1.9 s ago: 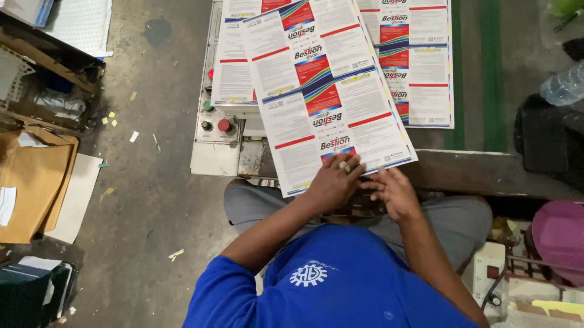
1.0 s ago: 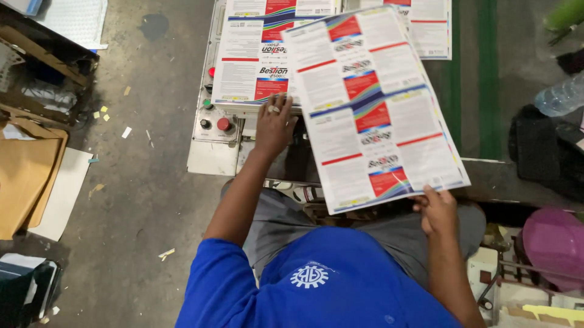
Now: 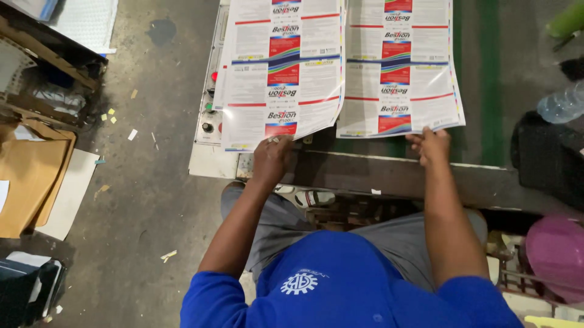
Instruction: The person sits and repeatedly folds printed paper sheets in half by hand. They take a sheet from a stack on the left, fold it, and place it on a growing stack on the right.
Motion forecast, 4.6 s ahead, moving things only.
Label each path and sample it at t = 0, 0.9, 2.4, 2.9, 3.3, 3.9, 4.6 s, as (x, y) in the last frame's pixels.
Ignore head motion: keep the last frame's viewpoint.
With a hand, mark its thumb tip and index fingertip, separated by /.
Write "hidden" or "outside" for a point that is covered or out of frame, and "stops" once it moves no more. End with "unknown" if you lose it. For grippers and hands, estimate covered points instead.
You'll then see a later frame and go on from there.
printed paper sheet: (397, 62) (410, 15) hidden hidden hidden hidden hidden
printed paper sheet: (284, 60) (341, 103) (395, 19) (395, 19) (395, 19) hidden hidden
printed paper sheet: hidden (246, 45) (302, 83) (349, 105) (410, 110) (410, 106) (400, 6)
printed paper sheet: hidden hidden (225, 63) (225, 63) (225, 63) (264, 47) outside
left hand: (287, 148)/(291, 139) (330, 152)/(332, 139) (334, 172)/(336, 164) (318, 141)/(318, 126) (303, 130)/(288, 102) (286, 119)/(287, 109) (286, 118)/(286, 114)
right hand: (425, 126)/(423, 122) (406, 178)/(405, 171) (379, 164)/(375, 156) (414, 180)/(412, 174) (459, 198)/(460, 193) (438, 185)/(437, 179) (425, 65)/(422, 62)

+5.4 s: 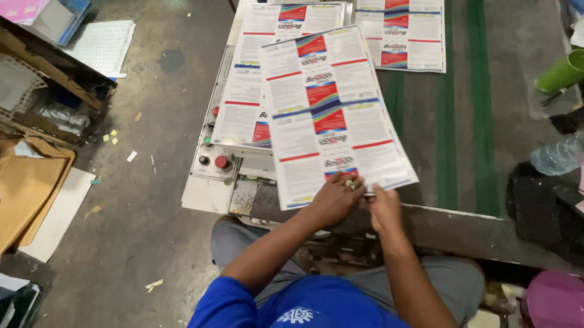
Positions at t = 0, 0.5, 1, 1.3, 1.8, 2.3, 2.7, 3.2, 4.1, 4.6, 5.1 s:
printed paper sheet: (327, 109) (396, 130) (399, 74) (409, 45) (409, 45) (409, 45) hidden hidden hidden hidden hidden
printed paper sheet: (246, 73) (280, 81) (285, 86) (289, 85) (366, 123) (396, 136) (394, 87) (405, 63) (405, 63) hidden hidden
printed paper sheet: hidden hidden hidden hidden (277, 73) (286, 80) (287, 80) (326, 118) (398, 150) (420, 100) (420, 100)
printed paper sheet: hidden hidden hidden hidden hidden hidden hidden (249, 82) (290, 85) (288, 91) (340, 133)
left hand: (353, 198)/(360, 182) (288, 165)/(279, 144) (278, 160)/(280, 158) (295, 167)/(304, 153) (318, 176)/(318, 157) (284, 160)/(286, 149) (278, 158)/(284, 152) (349, 212)/(356, 194) (287, 166)/(291, 154) (284, 163)/(287, 155) (359, 222)/(362, 207)
right hand: (373, 184)/(368, 179) (434, 197)/(431, 192) (417, 125)/(414, 123) (377, 161)/(377, 153) (414, 200)/(416, 192) (429, 207)/(429, 201) (418, 142)/(416, 140) (368, 199)/(364, 191) (432, 222)/(432, 216) (423, 165)/(422, 163) (385, 207)/(384, 197)

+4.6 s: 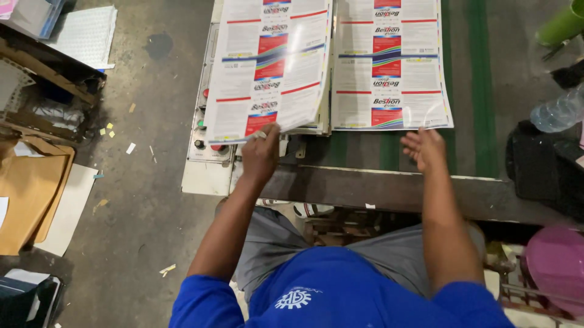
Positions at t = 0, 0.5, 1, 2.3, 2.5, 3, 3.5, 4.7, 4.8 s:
printed paper sheet: (270, 60) (326, 98) (401, 133) (387, 37) (387, 37) (387, 37) hidden hidden hidden
printed paper sheet: hidden (237, 59) (273, 50) (349, 111) (387, 125) (384, 131) (384, 79) stops
printed paper sheet: hidden hidden hidden (248, 71) (248, 71) (275, 65) (289, 86) (397, 148) (394, 143)
printed paper sheet: hidden hidden hidden hidden hidden hidden (224, 70) (277, 71) (280, 70)
left hand: (276, 137)/(278, 128) (356, 189)/(358, 174) (283, 136)/(283, 120) (317, 146)/(316, 131) (297, 133)/(279, 107) (283, 133)/(283, 133) (311, 165)/(313, 154) (277, 132)/(279, 129) (282, 137)/(282, 137)
right hand: (420, 127)/(420, 126) (382, 173)/(381, 163) (448, 211)/(453, 201) (419, 184)/(420, 176) (448, 202)/(451, 193) (427, 199)/(430, 192) (414, 175)/(414, 167) (440, 229)/(439, 223) (433, 224)/(432, 218)

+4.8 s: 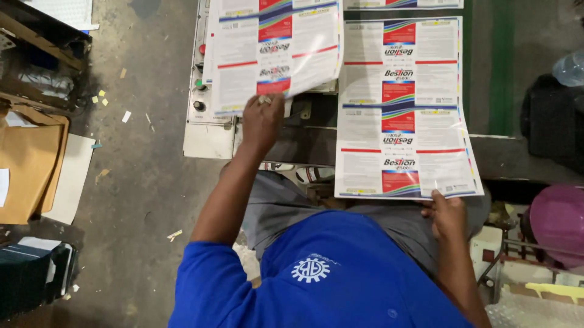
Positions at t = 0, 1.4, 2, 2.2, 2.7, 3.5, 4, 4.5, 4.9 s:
printed paper sheet: (399, 108) outside hidden hidden hidden hidden hidden hidden hidden
printed paper sheet: (276, 20) (404, 101) (395, 90) (395, 74) (421, 24) (421, 24) (421, 24) hidden hidden
printed paper sheet: hidden outside (278, 28) (279, 36) (331, 91) (414, 121) (408, 91) (411, 43) (411, 43)
printed paper sheet: hidden hidden hidden hidden (228, 10) (276, 9) (289, 53) (326, 112) (383, 111)
left hand: (278, 103)/(279, 103) (295, 90)/(278, 60) (284, 119)/(283, 114) (286, 129)/(284, 120) (367, 190)/(368, 175) (280, 100)/(282, 95) (300, 141)/(300, 131) (363, 201)/(369, 184) (302, 95)/(285, 66)
right hand: (434, 192)/(433, 186) (458, 191)/(459, 186) (433, 175)/(431, 170) (425, 145)/(423, 141) (380, 170)/(377, 162) (459, 204)/(465, 195) (436, 160)/(436, 154) (379, 180)/(372, 170) (448, 189)/(448, 181)

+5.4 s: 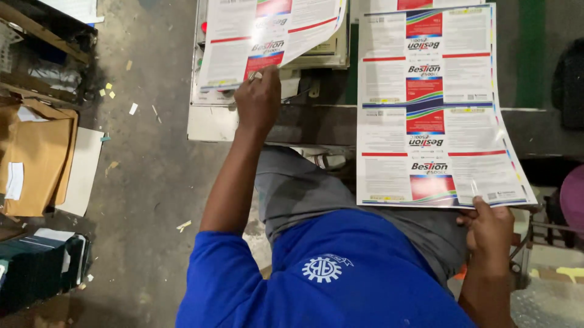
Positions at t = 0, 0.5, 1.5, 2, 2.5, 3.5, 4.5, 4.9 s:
printed paper sheet: (425, 106) (411, 76) outside outside hidden hidden hidden hidden
printed paper sheet: (270, 20) (286, 28) (332, 62) (423, 95) (417, 75) outside outside hidden
printed paper sheet: hidden hidden outside outside (289, 17) (392, 86) (415, 74) outside
printed paper sheet: hidden hidden hidden hidden hidden outside (285, 33) (317, 56)
left hand: (275, 76)/(273, 76) (298, 119)/(295, 115) (355, 129)/(350, 111) (277, 83)/(276, 69) (291, 110)/(290, 103) (311, 77)/(302, 53) (291, 123)/(293, 112) (353, 160)/(359, 140)
right hand: (477, 198)/(478, 189) (448, 157)/(445, 151) (418, 144)/(418, 136) (474, 192)/(475, 180) (453, 162)/(450, 156) (463, 176)/(464, 168) (445, 152)/(442, 146) (402, 164)/(398, 150)

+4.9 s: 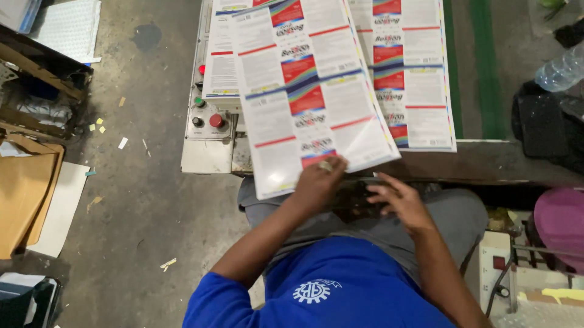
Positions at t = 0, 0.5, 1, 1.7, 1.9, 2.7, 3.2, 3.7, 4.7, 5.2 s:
printed paper sheet: (302, 87) (369, 118) (403, 139) (376, 95) (361, 25) (361, 25) (361, 25) (361, 25) hidden hidden
printed paper sheet: (222, 50) (222, 50) (270, 40) (271, 67) (268, 66) (385, 121) (393, 132) (385, 87) (375, 28) (375, 28)
printed paper sheet: hidden hidden hidden hidden hidden (262, 24) (272, 50) (271, 60) (395, 135) (399, 134)
printed paper sheet: hidden hidden hidden hidden hidden hidden hidden hidden (263, 33) (273, 57)
left hand: (339, 182)/(344, 163) (297, 111)/(295, 94) (271, 110)/(273, 107) (284, 145)/(284, 138) (291, 150)/(291, 135) (290, 123)/(267, 89) (273, 128)/(275, 121) (276, 145)/(278, 131) (279, 114)/(269, 92) (277, 131)/(276, 128)
right hand: (385, 187)/(381, 174) (435, 198)/(436, 192) (457, 229)/(456, 224) (427, 154)/(423, 152) (426, 169)/(423, 167) (450, 210)/(451, 205) (441, 220)/(439, 215) (434, 164)/(431, 160) (453, 215)/(453, 209) (445, 212)/(443, 206)

